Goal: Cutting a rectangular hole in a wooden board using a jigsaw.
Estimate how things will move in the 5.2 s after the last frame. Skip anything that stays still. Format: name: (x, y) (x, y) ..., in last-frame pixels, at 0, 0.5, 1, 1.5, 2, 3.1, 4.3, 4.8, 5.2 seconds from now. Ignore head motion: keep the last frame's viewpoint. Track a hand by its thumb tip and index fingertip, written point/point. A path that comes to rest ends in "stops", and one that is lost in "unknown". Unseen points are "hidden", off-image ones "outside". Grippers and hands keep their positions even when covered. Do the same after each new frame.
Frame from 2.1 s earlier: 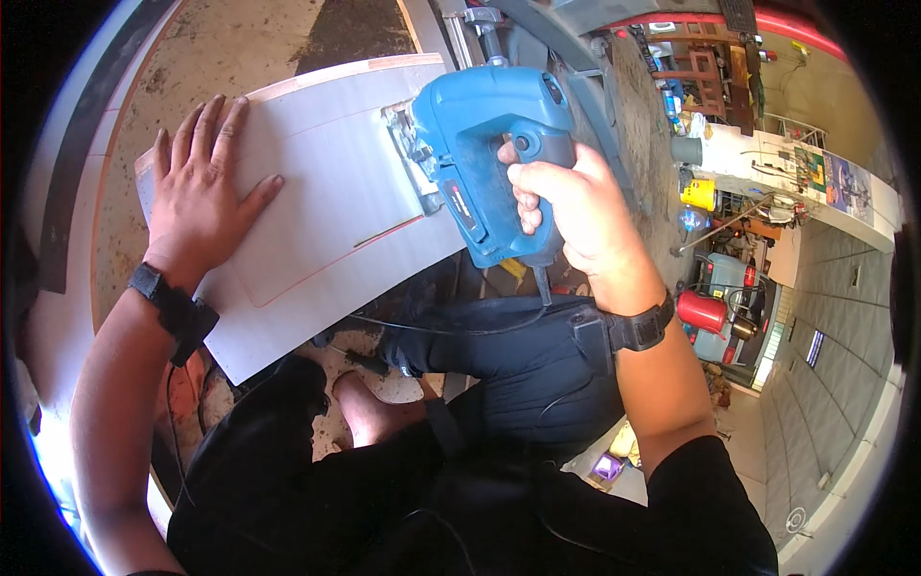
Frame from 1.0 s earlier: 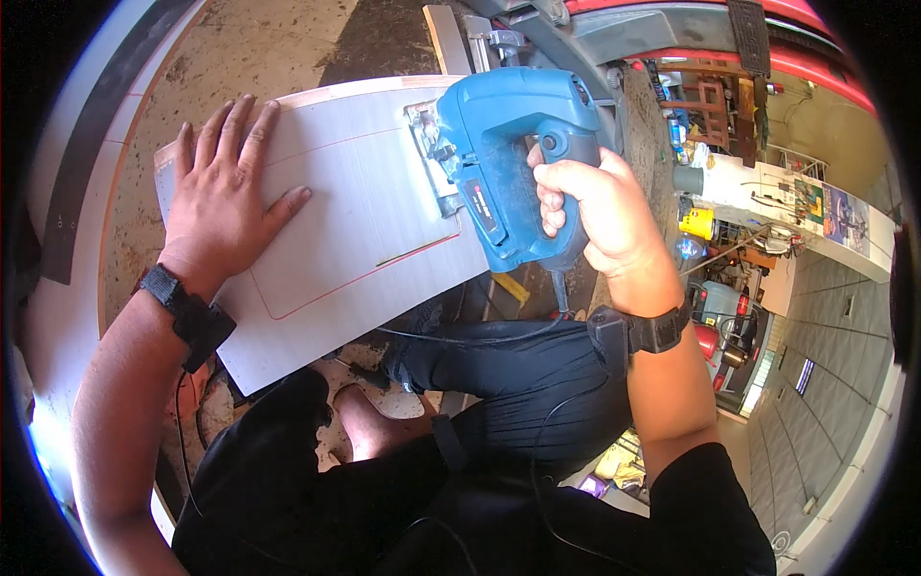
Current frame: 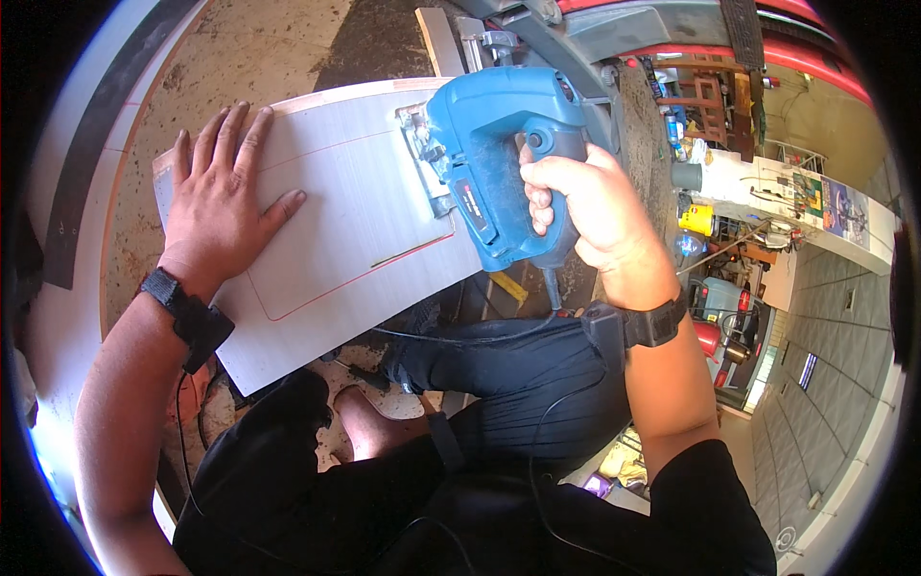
blue electric jigsaw: (495, 158) (514, 231) (503, 203) (493, 165) (516, 259) (496, 167) (692, 265) (709, 259) (703, 274)
white laminated wooden board: (344, 240) (362, 253) (408, 259) (463, 266) (672, 333) (643, 282) (660, 296) (698, 292) (691, 312)
right hand: (528, 165)/(523, 168) (542, 248)/(537, 243) (532, 221)/(529, 227) (522, 166)/(518, 183) (538, 293)/(533, 283) (517, 186)/(515, 208) (705, 284)/(685, 256) (720, 269)/(703, 258) (708, 277)/(695, 278)

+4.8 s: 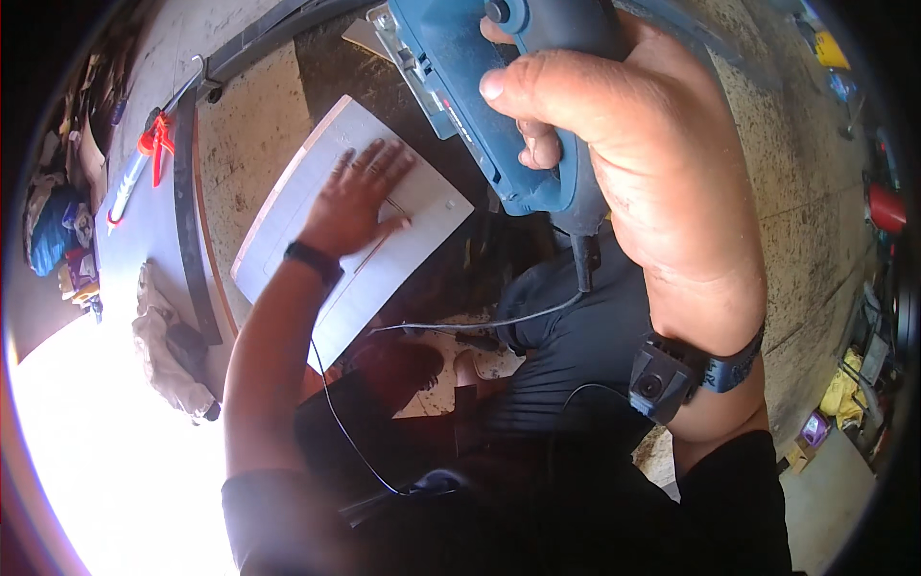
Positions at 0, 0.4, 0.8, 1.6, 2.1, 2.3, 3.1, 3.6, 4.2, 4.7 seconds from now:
blue electric jigsaw: (482, 79) (491, 119) (461, 193) (435, 142) (446, 122) (440, 138) (413, 132) (413, 135) (390, 125) (406, 151)
white laminated wooden board: (345, 223) (366, 260) (350, 327) (321, 283) (330, 254) (325, 280) (271, 347) (261, 333) (263, 284) (267, 332)
left hand: (375, 193)/(353, 135) (287, 208)/(249, 180) (412, 260)/(386, 208) (413, 211)/(366, 161) (366, 200)/(331, 166) (402, 216)/(370, 175) (399, 277)/(350, 221) (333, 282)/(331, 243) (323, 300)/(304, 288) (367, 288)/(366, 275)
right hand: (529, 67)/(522, 73) (475, 125)/(511, 133) (462, 118)/(477, 169) (441, 94)/(462, 128) (449, 67)/(473, 112) (440, 70)/(462, 118) (416, 99)/(429, 111) (418, 113)/(430, 111) (395, 108)/(409, 107) (404, 127)/(408, 114)

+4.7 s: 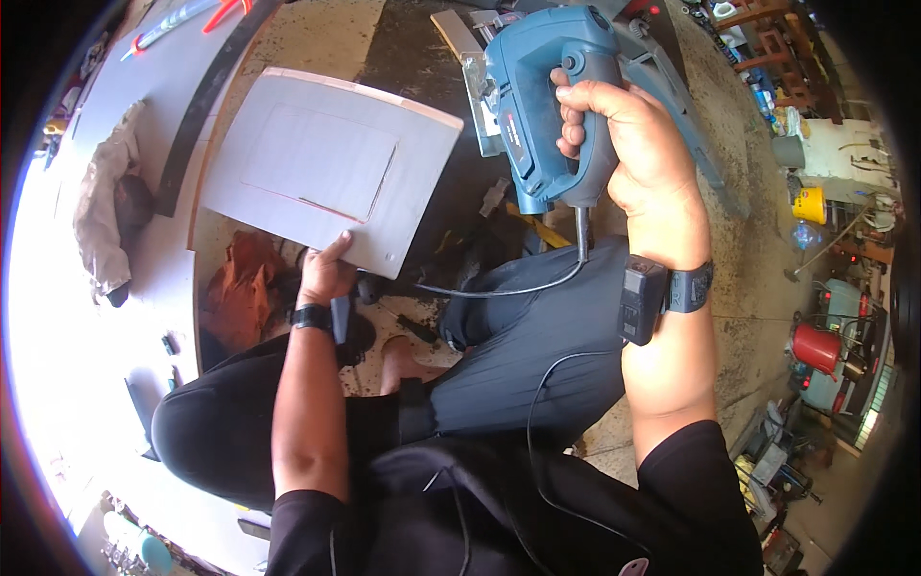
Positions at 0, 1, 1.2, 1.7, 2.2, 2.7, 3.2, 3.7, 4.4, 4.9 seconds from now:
blue electric jigsaw: (544, 104) (519, 148) (516, 146) (497, 179) (496, 189) (492, 200) (488, 200) (505, 197) (514, 213) (502, 207)
white laminated wooden board: (325, 167) (354, 169) (354, 168) (354, 168) (349, 171) (351, 172) (352, 166) stops
left hand: (346, 230)/(348, 220) (365, 232)/(340, 195) (363, 231)/(339, 194) (385, 226)/(350, 184) (389, 210)/(368, 181) (390, 211)/(370, 187) (385, 209)/(366, 169) (367, 208)/(364, 170) (354, 199)/(365, 158) (352, 198)/(362, 156)
right hand: (564, 89)/(557, 85) (559, 155)/(545, 138) (556, 155)/(544, 137) (546, 177)/(526, 169) (546, 188)/(523, 179) (540, 193)/(517, 189) (524, 213)/(514, 201) (546, 189)/(528, 185) (579, 182)/(551, 182) (559, 183)/(536, 183)

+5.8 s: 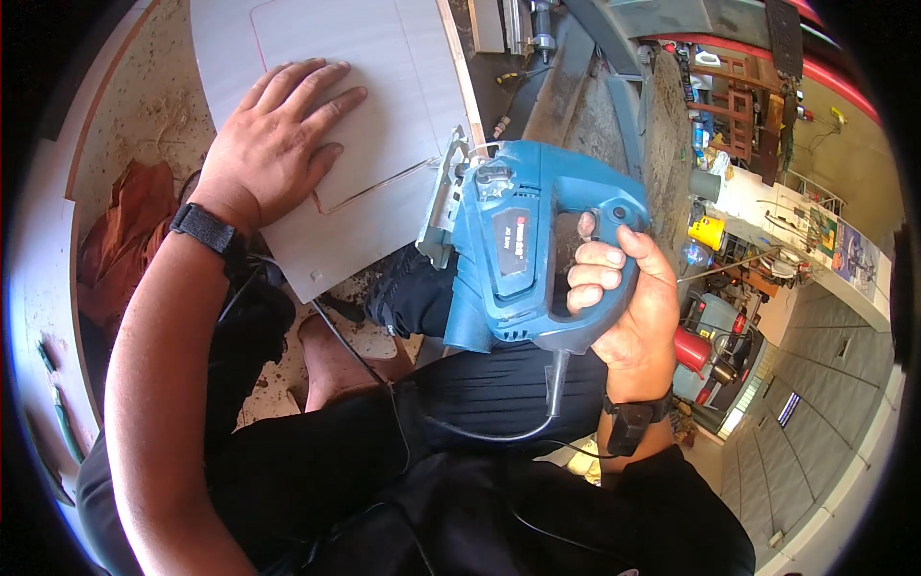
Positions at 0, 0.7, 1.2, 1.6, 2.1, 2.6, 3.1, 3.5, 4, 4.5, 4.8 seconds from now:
blue electric jigsaw: (535, 242) (530, 236) (519, 253) (520, 252) (514, 266) (572, 286) (716, 222) (594, 163) (541, 180) (515, 177) (515, 177)
screwdriver with yellow and black handle: (514, 76) (514, 76) (514, 76) (514, 76) (514, 76) (514, 76) (514, 76) (514, 76) (514, 76) (514, 76) (510, 102)
left hand: (324, 132)/(356, 83) (302, 125)/(320, 66) (308, 123)/(322, 64) (308, 125)/(322, 64) (304, 123)/(321, 65) (345, 156)/(348, 133) (366, 155)/(357, 157) (354, 169)/(353, 167) (321, 258)/(356, 131) (345, 264)/(350, 134) (339, 245)/(358, 110)
right hand: (627, 229)/(593, 220) (609, 252)/(574, 228) (614, 239)/(576, 225) (613, 241)/(578, 228) (599, 248)/(569, 238) (584, 300)/(568, 258) (734, 225)/(725, 192) (564, 178)/(572, 169) (484, 215)/(505, 197) (488, 89)/(502, 83) (507, 77)/(512, 81)

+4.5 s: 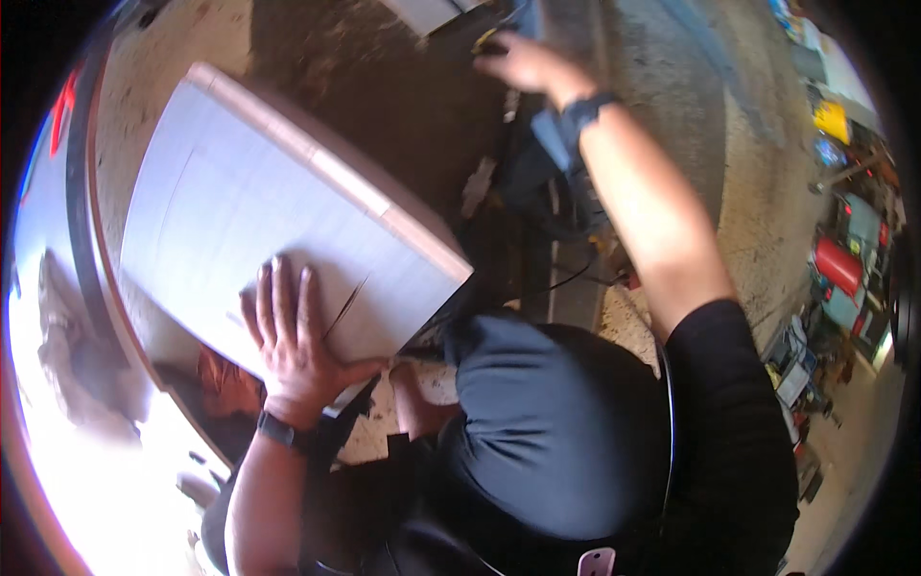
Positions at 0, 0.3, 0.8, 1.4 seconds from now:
screwdriver with yellow and black handle: (486, 39) (473, 97) (430, 329) hidden
left hand: (373, 360)/(304, 270) (357, 353)/(288, 256) (268, 247)/(240, 201) unknown
right hand: (478, 63)/(496, 41) (494, 35)/(506, 34) (439, 337)/(426, 307) (398, 281)/(396, 259)

